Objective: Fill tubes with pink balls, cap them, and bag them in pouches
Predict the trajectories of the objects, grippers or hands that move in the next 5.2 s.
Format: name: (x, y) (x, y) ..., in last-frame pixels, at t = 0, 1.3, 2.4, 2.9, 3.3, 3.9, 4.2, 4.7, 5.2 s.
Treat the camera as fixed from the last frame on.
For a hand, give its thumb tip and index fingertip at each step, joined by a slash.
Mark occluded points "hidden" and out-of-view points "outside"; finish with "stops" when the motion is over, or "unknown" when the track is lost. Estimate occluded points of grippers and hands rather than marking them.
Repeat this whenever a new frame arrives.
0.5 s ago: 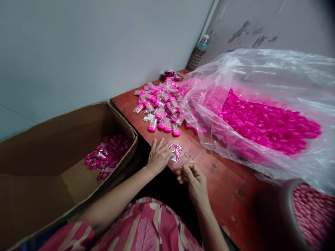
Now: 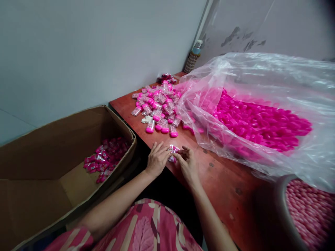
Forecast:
pink printed pouch: (174, 153) (174, 151) (150, 147) (158, 147) (159, 144) (166, 148) (163, 150) (103, 142) hidden
pink-capped tube of balls: (173, 131) (173, 131) hidden (167, 157) (169, 156) (169, 159) (167, 160) hidden hidden
left hand: (171, 155)/(174, 151) (174, 154)/(176, 149) (151, 144)/(150, 146) (159, 145)/(159, 149) (165, 150)/(165, 155) (170, 156)/(171, 160) (168, 156)/(168, 160) (144, 145)/(146, 139) (173, 153)/(176, 149)

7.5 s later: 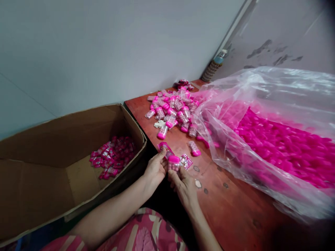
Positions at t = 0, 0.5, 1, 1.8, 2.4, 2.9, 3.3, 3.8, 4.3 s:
pink printed pouch: (166, 151) (172, 154) (174, 157) (169, 157) hidden hidden hidden hidden hidden
pink printed pouch: (185, 162) (185, 162) (185, 162) (185, 162) (185, 162) (185, 162) (186, 163) (184, 164) (174, 168)
left hand: (166, 149)/(166, 152) (175, 158)/(172, 164) (178, 165)/(179, 171) (173, 166)/(175, 172) (153, 127)/(151, 120) (168, 138)/(171, 128) (184, 165)/(189, 161) (185, 163)/(187, 167) (176, 166)/(175, 171)
right hand: (171, 171)/(172, 175) (170, 173)/(170, 175) (172, 174)/(171, 179) (176, 175)/(175, 172) (174, 169)/(173, 173) (193, 176)/(191, 179) (199, 175)/(197, 175) (189, 165)/(191, 157) (197, 150)/(188, 144)

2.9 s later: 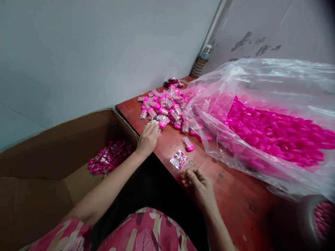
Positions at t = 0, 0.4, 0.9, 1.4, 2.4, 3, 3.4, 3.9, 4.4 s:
pink printed pouch: (178, 160) (180, 159) (178, 161) (169, 166) (173, 169) (157, 183) (153, 193) (144, 182) (150, 164)
pink-capped tube of balls: (188, 144) (188, 144) (188, 144) (188, 148) (187, 156) (163, 172) (158, 182) (161, 203) (160, 185)
left hand: (161, 137)/(163, 127) (179, 162)/(183, 157) (178, 159)/(181, 163) (170, 164)/(170, 169) (158, 182)/(153, 167) (150, 185)/(155, 181) (149, 193)/(152, 196) (139, 181)/(142, 184) (147, 162)/(148, 165)
right hand: (187, 171)/(186, 174) (192, 169)/(192, 169) (182, 161)/(184, 153) (191, 146)/(181, 141) (179, 162)/(181, 158) (156, 182)/(159, 172) (151, 194)/(154, 177) (155, 212)/(158, 203) (156, 194)/(159, 189)

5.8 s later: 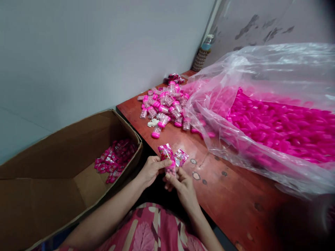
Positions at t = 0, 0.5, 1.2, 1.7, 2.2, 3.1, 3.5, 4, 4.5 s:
pink printed pouch: (166, 153) (169, 155) (170, 158) (164, 157) (152, 157) hidden hidden hidden hidden
pink-capped tube of balls: (170, 168) (174, 169) (173, 169) (168, 168) (159, 166) hidden hidden hidden hidden
pink printed pouch: (181, 157) (181, 157) (181, 157) (181, 157) (181, 157) (180, 158) (186, 158) (159, 157) (144, 149)
pink-capped tube of balls: (157, 132) (157, 132) (157, 132) (157, 132) (157, 132) (157, 132) (157, 132) (157, 132) (162, 139)
left hand: (172, 162)/(171, 166) (176, 164)/(176, 169) (175, 167)/(176, 174) (169, 165)/(171, 170) (159, 163)/(162, 166) (179, 163)/(180, 152) (179, 161)/(181, 152) (158, 154)/(161, 159) (141, 147)/(142, 149)
right hand: (168, 174)/(169, 173) (172, 174)/(172, 176) (172, 174)/(170, 178) (174, 172)/(172, 169) (164, 170)/(165, 170) (193, 167)/(191, 170) (188, 157)/(190, 151) (167, 142)/(166, 140) (163, 136)/(162, 137)

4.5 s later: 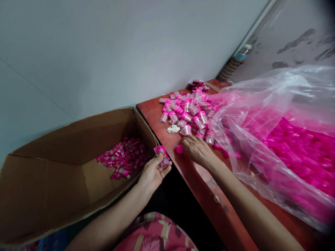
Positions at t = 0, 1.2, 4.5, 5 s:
pink printed pouch: (162, 155) (189, 156) hidden hidden
pink-capped tube of balls: (181, 148) (191, 169) hidden hidden
stack of pink pouches: hidden hidden (199, 84) (196, 77)
left hand: (162, 155)/(163, 157) (193, 163)/(190, 167) (198, 83)/(197, 84) (193, 78)/(194, 77)
right hand: (185, 146)/(183, 146) (190, 176)/(191, 175) unknown

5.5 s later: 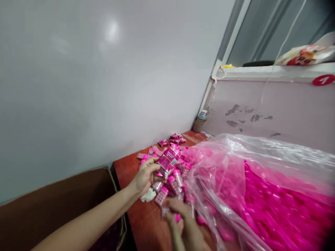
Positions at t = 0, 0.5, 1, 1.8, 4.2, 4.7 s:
stack of pink pouches: (167, 161) outside outside (174, 246) outside outside
stack of pink pouches: hidden hidden hidden (122, 170) (129, 188) (129, 188)
left hand: (162, 166)/(165, 160) outside outside (130, 161)/(128, 157) (166, 237)/outside unknown

